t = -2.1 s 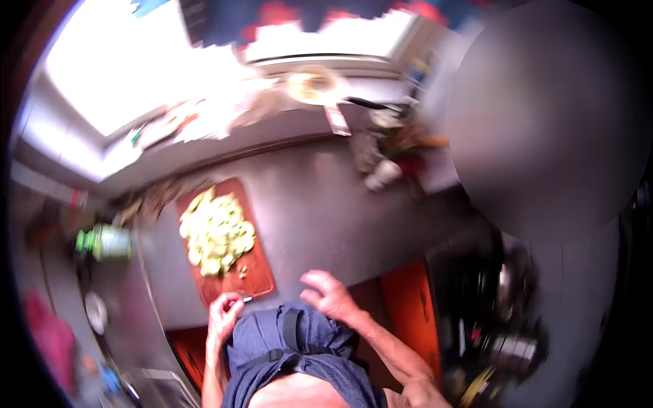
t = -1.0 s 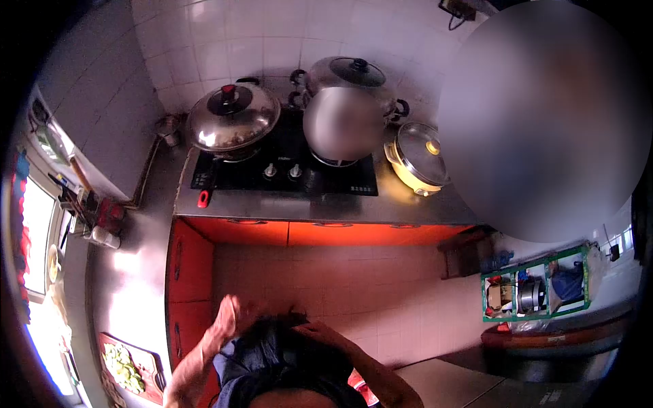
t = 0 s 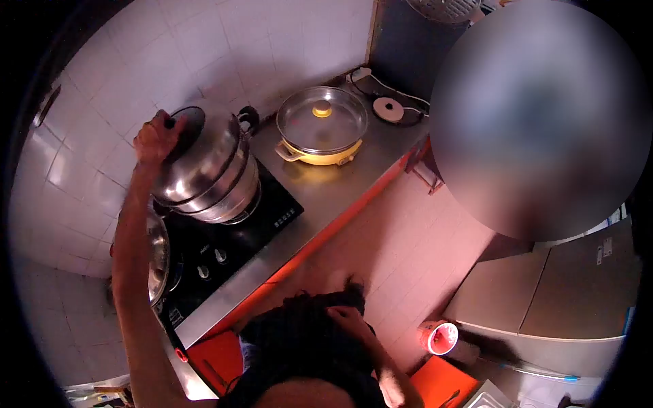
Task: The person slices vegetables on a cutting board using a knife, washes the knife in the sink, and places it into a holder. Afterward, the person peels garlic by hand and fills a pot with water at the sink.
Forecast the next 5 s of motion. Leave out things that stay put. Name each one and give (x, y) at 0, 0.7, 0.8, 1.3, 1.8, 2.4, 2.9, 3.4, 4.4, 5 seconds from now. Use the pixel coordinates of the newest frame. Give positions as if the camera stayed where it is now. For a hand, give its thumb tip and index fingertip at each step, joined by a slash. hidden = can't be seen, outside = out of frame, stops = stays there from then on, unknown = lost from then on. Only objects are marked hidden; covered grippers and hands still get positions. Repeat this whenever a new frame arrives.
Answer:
domed steel steamer lid with black knob: (192, 150) (320, 79) (328, 89) (325, 116) stops
perforated steel steamer tray: (213, 183) (213, 183) (213, 183) (213, 183) (213, 183) (200, 159) (138, 199) outside outside outside
steel pot with two black handles: (230, 201) (230, 201) (230, 201) (230, 201) (230, 201) (230, 201) (230, 201) (230, 201) (213, 172) (241, 167)
left hand: (183, 117)/(166, 122) (319, 46)/(305, 42) (334, 61)/(322, 56) (334, 99)/(319, 95) (256, 133)/(239, 125) (211, 199)/(212, 192) (194, 276)/(191, 260) outside (289, 402)/(274, 402) (271, 355)/(265, 351)
right hand: (329, 309)/(329, 308) (384, 258)/(381, 259) (392, 257)/(388, 259) (406, 259)/(401, 260) (373, 245)/(370, 248) (353, 251)/(351, 252) (368, 271)/(367, 273) (342, 291)/(341, 290) (228, 161)/(245, 169) (276, 191)/(264, 189)

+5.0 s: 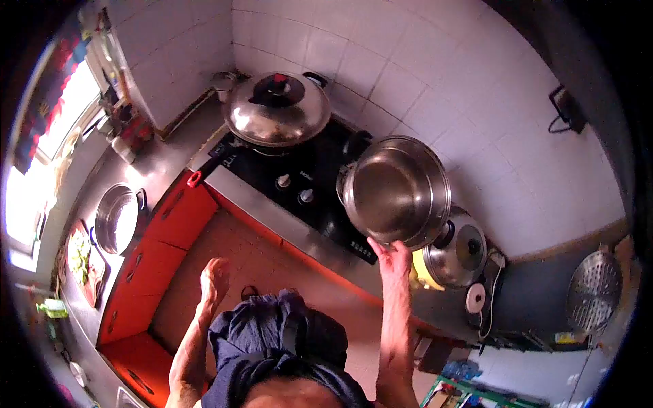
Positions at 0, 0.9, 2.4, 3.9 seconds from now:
steel pot with two black handles: (397, 193) (293, 364) outside outside
left hand: (222, 271)/(224, 264) (264, 352)/(274, 341) outside outside
right hand: (392, 240)/(389, 227) (259, 384)/(268, 383) outside outside

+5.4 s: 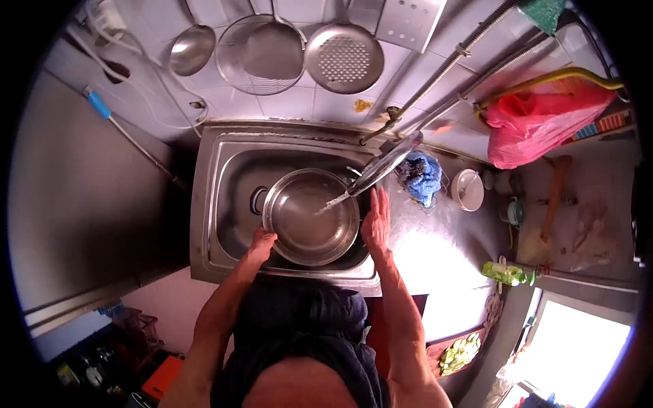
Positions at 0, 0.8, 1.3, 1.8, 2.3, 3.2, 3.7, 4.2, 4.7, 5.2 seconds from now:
left hand: (275, 235)/(276, 223) (276, 232)/(275, 231) (273, 232)/(274, 227) (274, 232)/(275, 228) (272, 228)/(270, 226) (265, 271)/(255, 255) (268, 284)/(257, 258) stops
right hand: (372, 212)/(374, 191) (361, 238)/(372, 218) (362, 239)/(371, 219) (360, 239)/(370, 218) (358, 249)/(363, 233) (352, 263)/(351, 258) (349, 266)/(348, 263) (348, 267)/(348, 262) (353, 263)/(350, 258) (347, 262)/(348, 261)

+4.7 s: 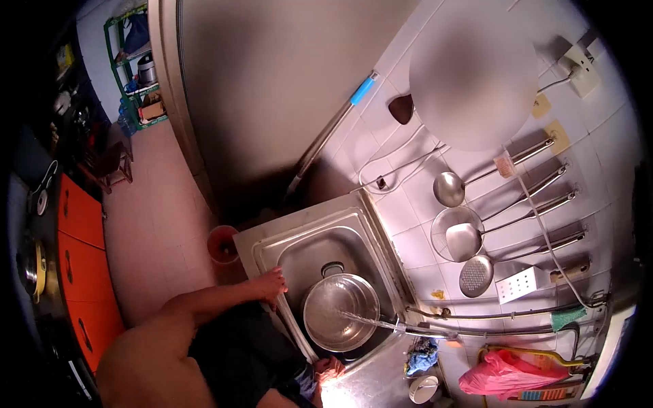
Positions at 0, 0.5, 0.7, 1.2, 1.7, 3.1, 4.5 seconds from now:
left hand: (271, 312)/(283, 292) (270, 310)/(282, 291) (271, 309)/(282, 291) (270, 309)/(282, 291) (271, 310)/(285, 291) (271, 310)/(284, 291) (310, 304)/(311, 299)
right hand: (328, 361)/(330, 357) (327, 357)/(328, 357) (327, 358)/(327, 359) (328, 358)/(329, 358) (329, 357)/(330, 357) (328, 357)/(330, 358) (357, 352)/(354, 351)

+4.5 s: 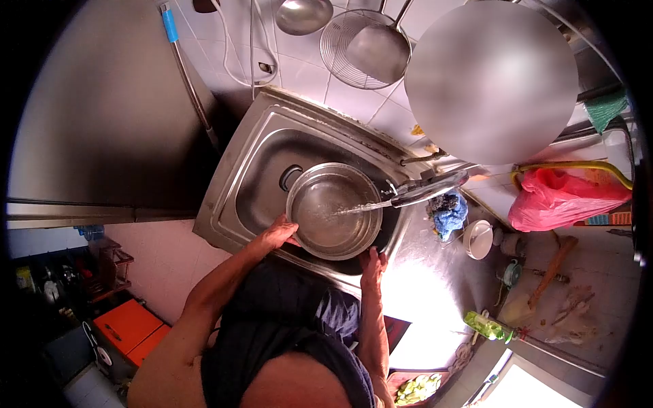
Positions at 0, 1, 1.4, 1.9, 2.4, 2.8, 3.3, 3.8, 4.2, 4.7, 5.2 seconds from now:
left hand: (299, 228)/(298, 221) (296, 225)/(296, 218) (298, 232)/(297, 224) (299, 219)/(296, 210) (286, 253)/(282, 233) (277, 266)/(280, 241) stops

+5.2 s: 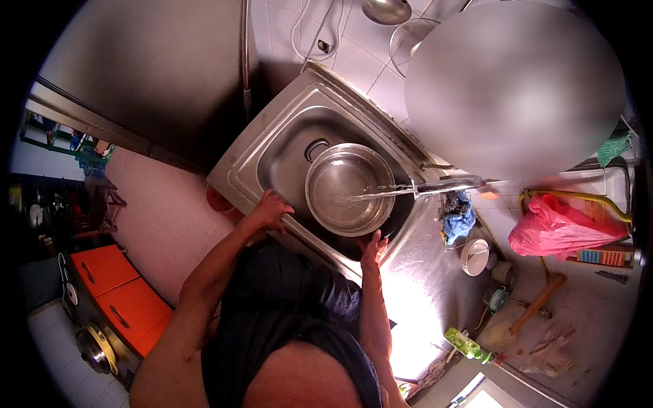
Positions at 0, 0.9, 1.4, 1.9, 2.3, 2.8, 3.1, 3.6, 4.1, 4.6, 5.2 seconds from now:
left hand: (282, 234)/(292, 212) (321, 198)/(312, 189) (324, 199)/(320, 185) (320, 202)/(317, 189) (312, 206)/(311, 193) (313, 204)/(305, 191) (310, 205)/(309, 196) (313, 203)/(315, 198) (310, 202)/(315, 200) (311, 210)/(311, 209) (316, 204)/(313, 194)

